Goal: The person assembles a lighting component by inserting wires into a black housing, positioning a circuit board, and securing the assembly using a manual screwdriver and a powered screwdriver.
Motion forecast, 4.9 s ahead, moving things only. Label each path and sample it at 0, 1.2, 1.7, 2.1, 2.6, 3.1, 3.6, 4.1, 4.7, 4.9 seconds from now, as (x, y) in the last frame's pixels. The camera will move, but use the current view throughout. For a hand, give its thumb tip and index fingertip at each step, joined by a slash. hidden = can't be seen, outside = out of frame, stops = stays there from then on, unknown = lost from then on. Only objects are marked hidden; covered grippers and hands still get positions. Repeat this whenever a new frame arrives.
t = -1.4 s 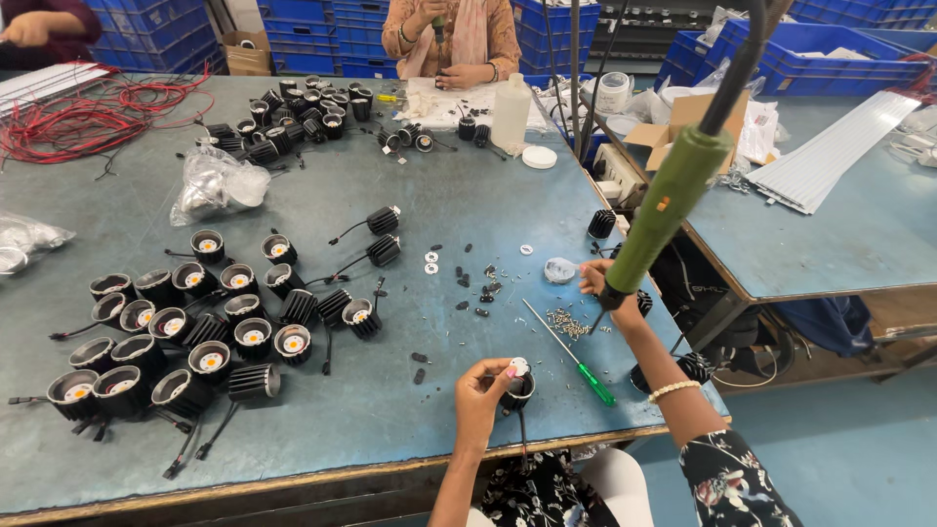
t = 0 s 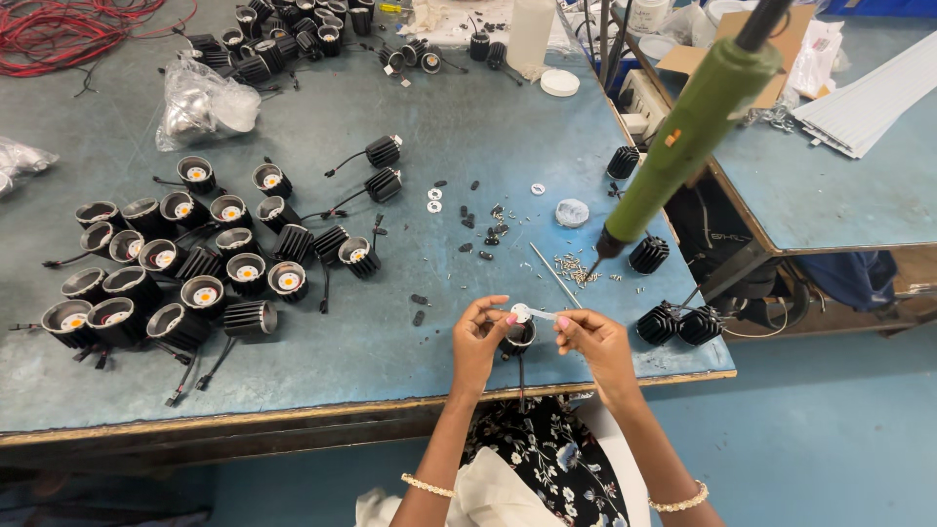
right hand: (564, 321)/(554, 322) (553, 346)/(543, 329) (554, 336)/(547, 324) (555, 322)/(551, 314) (555, 324)/(551, 314) (556, 344)/(551, 332) (554, 350)/(550, 339) (544, 348)/(540, 334) (556, 338)/(552, 327) (554, 345)/(549, 334)

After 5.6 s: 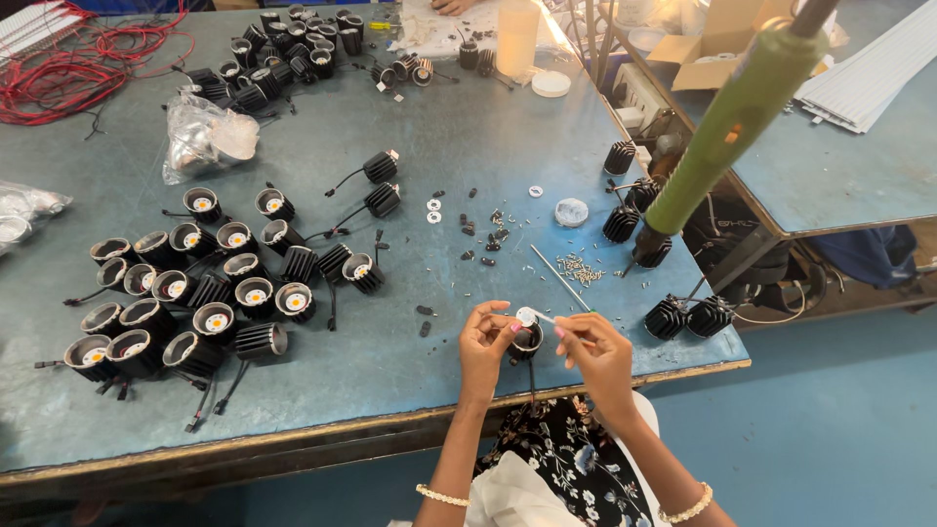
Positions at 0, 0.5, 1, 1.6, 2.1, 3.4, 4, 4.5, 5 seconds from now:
small paste applicator stick: (545, 318) (583, 231) (577, 221) stops
left hand: (517, 321)/(507, 303) (515, 321)/(507, 307) (510, 321)/(507, 311) (514, 321)/(508, 310) (514, 320)/(508, 309) (513, 321)/(507, 309) (514, 320)/(515, 305) (518, 327)/(517, 306) (519, 332)/(514, 324)
right hand: (561, 332)/(556, 324) (595, 245)/(594, 237) (593, 238)/(596, 225) (568, 309)/(568, 312) (574, 316)/(568, 319) (571, 312)/(562, 331) (538, 317)/(531, 310) (542, 315)/(533, 311) (544, 322)/(535, 319)

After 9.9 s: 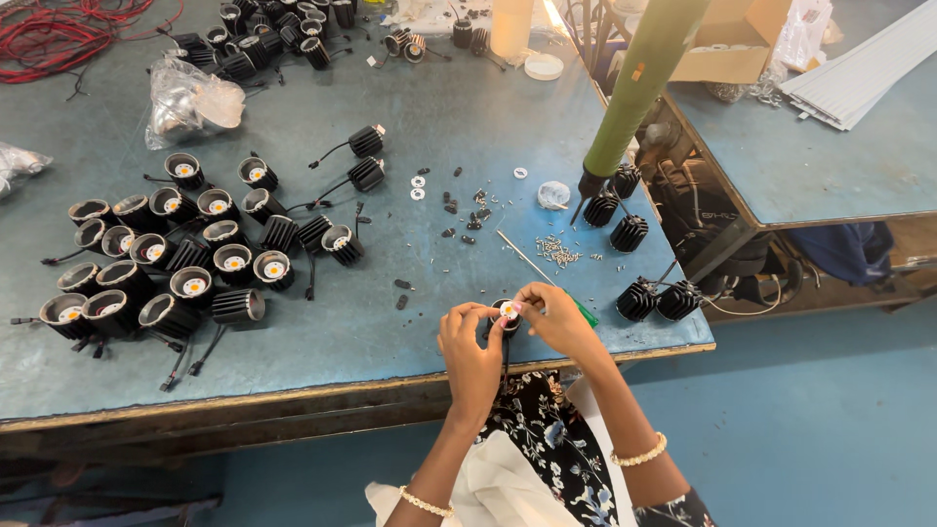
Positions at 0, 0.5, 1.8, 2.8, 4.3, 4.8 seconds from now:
white round LED circuit board: (508, 310) (504, 308) (501, 314) (479, 356) (449, 361) (444, 368)
black finned lamp housing with wire: (505, 319) (504, 316) (501, 317) (492, 366) (470, 383) (461, 371)
left hand: (505, 322)/(498, 316) (511, 333)/(503, 304) (512, 336)/(501, 316) (480, 384)/(477, 360) (456, 402)/(449, 386) (497, 361)/(493, 335)
right hand: (513, 303)/(514, 308) (510, 302)/(513, 304) (530, 329)/(528, 328) (513, 403)/(503, 402) (509, 456)/(490, 452) (490, 417)/(484, 373)

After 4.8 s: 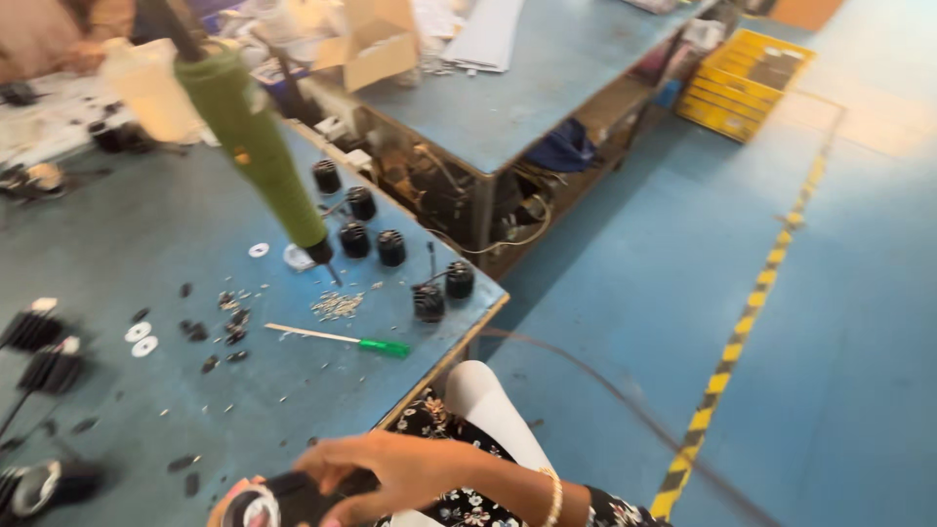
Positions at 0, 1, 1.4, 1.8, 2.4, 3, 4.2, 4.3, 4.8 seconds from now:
white round LED circuit board: (256, 515) (337, 465) (332, 451) (335, 439) (332, 442) hidden (337, 439) stops
black finned lamp housing with wire: (278, 504) (346, 455) (343, 444) (350, 431) stops
left hand: (318, 458)/(301, 434) (350, 491)/(324, 459) (345, 474)/(324, 450) (351, 462)/(329, 438) (347, 466)/(327, 441) (350, 463)/(334, 448) (343, 464)/(334, 441) stops
right hand: (335, 525)/(309, 481) (354, 491)/(334, 443) (351, 470)/(336, 436) (355, 465)/(339, 422) (349, 469)/(337, 424) (345, 470)/(320, 432) (355, 461)/(338, 421) stops

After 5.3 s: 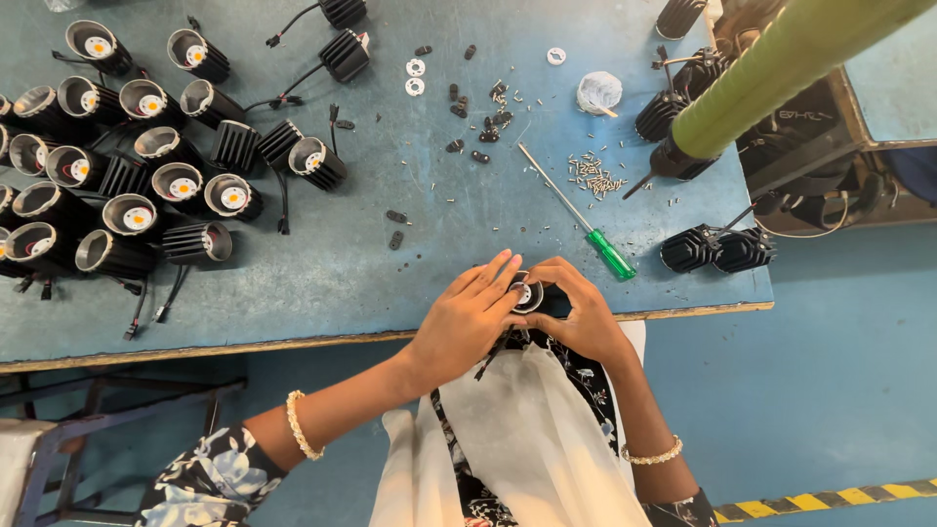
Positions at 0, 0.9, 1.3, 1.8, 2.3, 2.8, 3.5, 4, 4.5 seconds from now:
left hand: (519, 322)/(520, 288) (518, 322)/(519, 289) (521, 323)/(521, 283) (518, 316)/(518, 285) (504, 314)/(514, 294) (509, 322)/(517, 291) (528, 337)/(519, 310) (531, 326)/(521, 302) (529, 321)/(522, 291)
right hand: (518, 321)/(527, 278) (521, 322)/(529, 281) (522, 320)/(530, 277) (525, 320)/(529, 282) (525, 327)/(531, 288) (555, 293)/(543, 245) (532, 130)/(531, 122) (519, 140)/(518, 128) (526, 122)/(533, 119)

